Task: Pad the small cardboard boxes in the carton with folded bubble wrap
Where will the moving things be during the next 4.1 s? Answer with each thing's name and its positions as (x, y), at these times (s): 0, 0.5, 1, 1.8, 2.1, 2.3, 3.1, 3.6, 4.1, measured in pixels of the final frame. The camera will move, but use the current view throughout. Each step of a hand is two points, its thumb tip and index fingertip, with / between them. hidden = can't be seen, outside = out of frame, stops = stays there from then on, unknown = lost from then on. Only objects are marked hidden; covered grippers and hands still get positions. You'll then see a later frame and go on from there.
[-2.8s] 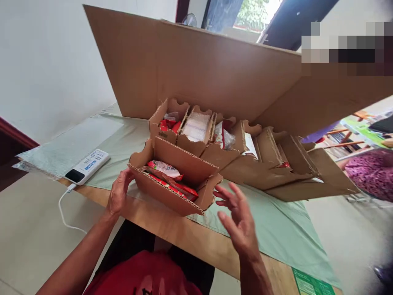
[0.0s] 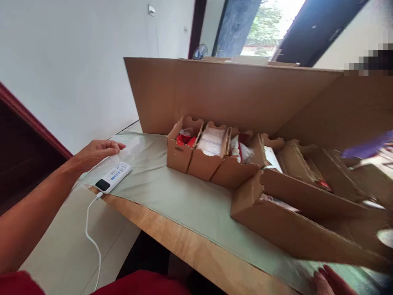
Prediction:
cardboard box with red and pink snack packets: (298, 220) (298, 220) (298, 220) (298, 220) (292, 222) (346, 250) (350, 244) stops
clear bubble wrap sheet: (114, 160) (162, 211) (187, 207) (172, 210) (172, 210) (172, 210) (180, 211) (195, 213) (199, 218)
left hand: (120, 151)/(115, 155) (184, 195)/(177, 198) (168, 198)/(169, 200) (212, 216)/(218, 202) (256, 236)/(252, 199) (284, 259)/(276, 213) (165, 217)/(168, 211) (156, 217)/(162, 218) (168, 200)/(165, 200)
right hand: (308, 263)/(316, 259) (232, 252)/(217, 232) (229, 218)/(225, 212) (326, 277)/(336, 273) (319, 258)/(325, 251) (365, 283)/(372, 279) (217, 260)/(211, 242) (245, 247)/(242, 252) (245, 246)/(247, 232)

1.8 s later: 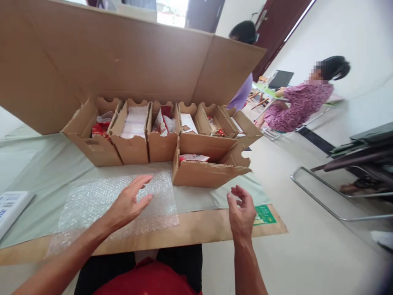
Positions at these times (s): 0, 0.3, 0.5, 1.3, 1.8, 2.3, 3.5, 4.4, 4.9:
cardboard box with red and pink snack packets: (209, 164) (210, 165) (235, 168) (235, 164) stops
clear bubble wrap sheet: (114, 206) (114, 206) (114, 206) (124, 204) (135, 199) (145, 199) (164, 224) (165, 194) (168, 196)
left hand: (150, 193)/(154, 177) (189, 189)/(182, 161) (207, 194)/(199, 164) (107, 220)/(112, 211) (91, 229)/(103, 223) (104, 201)/(105, 202) (143, 168)/(148, 167) (158, 221)/(155, 197) (153, 213)/(151, 194)
right hand: (227, 191)/(232, 184) (223, 181)/(227, 174) (242, 182)/(246, 177) (168, 223)/(160, 213) (180, 203)/(181, 206) (184, 199)/(186, 188) (183, 257)/(189, 261) (180, 206)/(172, 204) (178, 220)/(174, 211)

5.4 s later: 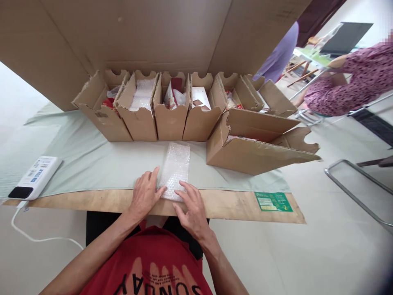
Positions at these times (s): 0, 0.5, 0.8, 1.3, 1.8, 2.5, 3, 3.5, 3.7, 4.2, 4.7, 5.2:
cardboard box with red and pink snack packets: (256, 144) (256, 144) (256, 144) (256, 144) (256, 144) (256, 144) (259, 143) (264, 141) (264, 141) (242, 177) (214, 188) (188, 180)
clear bubble wrap sheet: (176, 170) (174, 173) (175, 171) (176, 181) (173, 183) (275, 174) (286, 131) (169, 151) stops
left hand: (162, 184)/(158, 168) (159, 191)/(164, 187) (161, 183)/(164, 175) (165, 182)/(165, 179) (163, 183)/(159, 168) (213, 176)/(221, 144) (230, 150)/(241, 151) (229, 151)/(237, 131) (227, 154)/(216, 129) (204, 195)/(194, 159) (173, 197)/(165, 165) (161, 197)/(151, 166)
right hand: (177, 201)/(173, 191) (181, 190)/(177, 188) (175, 193)/(171, 185) (182, 182)/(180, 176) (177, 187)/(173, 182) (292, 176)/(290, 169) (284, 138)/(284, 138) unknown

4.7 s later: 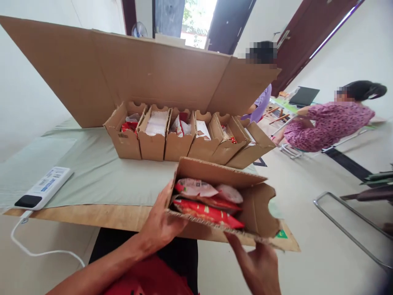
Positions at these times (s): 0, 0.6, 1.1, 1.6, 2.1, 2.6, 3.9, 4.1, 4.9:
cardboard box with red and pink snack packets: (218, 203) (196, 196) (167, 176) (166, 173) (153, 181) (39, 167) (86, 127) stops
left hand: (182, 212)/(175, 183) (171, 211)/(162, 183) (144, 196)/(138, 185) (139, 197)/(132, 158) (129, 210)/(110, 172) unknown
right hand: (224, 223)/(228, 220) (207, 218)/(214, 209) (216, 187)/(212, 177) (209, 189)/(209, 181) (177, 200)/(181, 198) (93, 155)/(93, 138) (150, 172)/(145, 170) (192, 162)/(190, 160) (210, 156)/(212, 153)

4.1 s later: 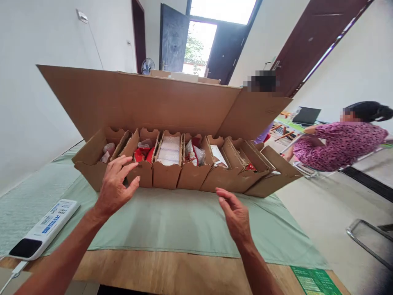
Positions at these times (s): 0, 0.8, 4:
left hand: (136, 176)/(137, 165) (160, 169)/(160, 163) (235, 182)/(239, 168)
right hand: (214, 199)/(210, 195) (230, 188)/(231, 183) (263, 177)/(259, 177)

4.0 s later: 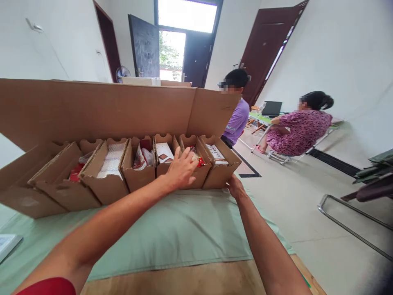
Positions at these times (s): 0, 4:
right hand: (227, 169)/(225, 169) (200, 220)/(198, 210)

